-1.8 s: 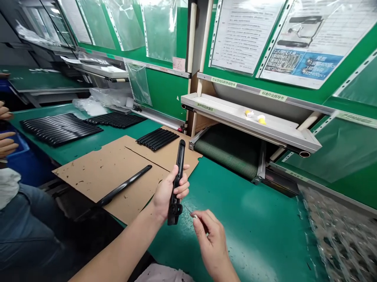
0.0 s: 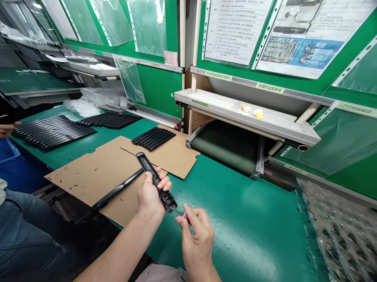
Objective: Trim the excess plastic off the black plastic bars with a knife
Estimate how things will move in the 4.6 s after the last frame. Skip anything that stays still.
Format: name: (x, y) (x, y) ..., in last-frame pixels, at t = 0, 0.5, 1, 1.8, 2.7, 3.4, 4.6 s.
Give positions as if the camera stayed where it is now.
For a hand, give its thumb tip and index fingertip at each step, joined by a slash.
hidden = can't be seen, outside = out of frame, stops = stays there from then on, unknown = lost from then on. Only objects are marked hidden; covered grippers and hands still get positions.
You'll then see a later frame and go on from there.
long black plastic bar: (156, 181) (155, 175) (150, 171) (172, 186) (168, 187) (169, 191) (155, 181)
pink-handled trimming knife: (187, 219) (188, 219) (191, 220) (197, 221) (197, 220) (192, 222) (206, 198)
left hand: (150, 172)/(159, 170) (152, 167)/(160, 166) (149, 165)/(159, 163) (173, 171)/(181, 172) (172, 167)/(177, 173) (177, 170)/(179, 178) (166, 175)/(167, 183)
right hand: (182, 217)/(183, 205) (177, 216)/(185, 226) (170, 219)/(169, 251) (165, 233)/(183, 229) (190, 218)/(183, 215) (178, 224)/(180, 225) (191, 193)/(190, 193)

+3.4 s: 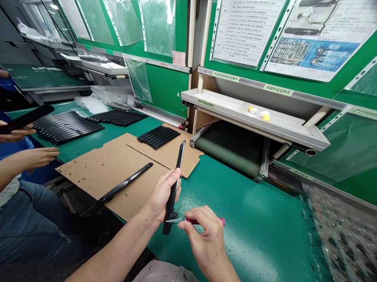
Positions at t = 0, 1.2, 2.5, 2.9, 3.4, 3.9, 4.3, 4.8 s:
long black plastic bar: (174, 188) (161, 178) (166, 180) (174, 190) (178, 191) (177, 190) (183, 192) (191, 197)
pink-handled trimming knife: (196, 221) (210, 198) (192, 210) (196, 214) (192, 214) (201, 216) (208, 190) (230, 160)
left hand: (182, 168)/(184, 176) (171, 173)/(173, 181) (165, 165)/(173, 173) (176, 169)/(183, 184) (181, 170)/(188, 183) (180, 168)/(184, 182) (187, 178)/(185, 190) (198, 199)/(191, 212)
right hand: (182, 222)/(184, 222) (196, 192)/(194, 191) (193, 206)/(189, 220) (163, 231)/(182, 220) (185, 209)/(183, 215) (188, 215)/(186, 209) (199, 188)/(198, 181) (230, 155)/(219, 159)

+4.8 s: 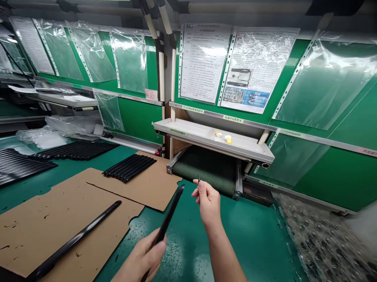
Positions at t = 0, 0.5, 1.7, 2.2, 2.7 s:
long black plastic bar: (160, 237) (149, 236) (139, 269) (149, 213) (142, 218)
pink-handled trimming knife: (200, 186) (174, 229) (186, 230) (172, 253) (169, 245)
left hand: (167, 238)/(162, 256) (162, 236)/(154, 248) (159, 250)/(157, 246) (147, 197)/(146, 188) (140, 191)/(151, 201)
right hand: (199, 182)/(191, 187) (153, 260)/(167, 241) (152, 233)/(172, 238) (153, 253)/(157, 260) outside/(155, 258)

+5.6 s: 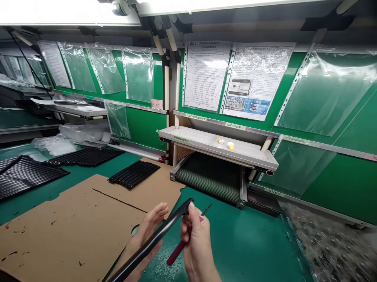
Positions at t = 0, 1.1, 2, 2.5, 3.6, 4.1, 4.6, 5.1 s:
long black plastic bar: (152, 243) (136, 208) (152, 229) (147, 218) (138, 206) (138, 205) (130, 204) (145, 220)
pink-handled trimming knife: (186, 239) (163, 254) (175, 248) (177, 261) (179, 261) (176, 262) (176, 255) (178, 246)
left hand: (164, 231)/(162, 211) (139, 200)/(142, 222) (165, 211)/(154, 241) (154, 201)/(151, 226) (143, 202)/(144, 227) (142, 201)/(146, 224) (133, 202)/(140, 224) (147, 205)/(146, 232)
right hand: (190, 203)/(186, 218) (152, 260)/(155, 261) (156, 253)/(159, 248) (151, 263)/(165, 270) (139, 275)/(168, 274) (139, 272)/(165, 277) (160, 257)/(158, 246) (165, 254)/(165, 234)

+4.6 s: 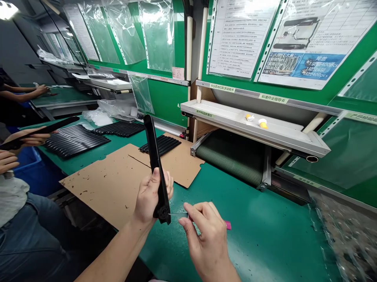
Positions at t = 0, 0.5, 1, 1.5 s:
long black plastic bar: (157, 169) (171, 185) (168, 180) (170, 182)
pink-handled trimming knife: (200, 220) (203, 214) (200, 221) (192, 246)
left hand: (160, 168)/(167, 189) (172, 173)/(172, 196) (171, 171)/(172, 193) (174, 171)/(175, 192)
right hand: (186, 218)/(183, 209) (190, 217)/(191, 201) (185, 222)/(183, 209) (174, 237)/(180, 213)

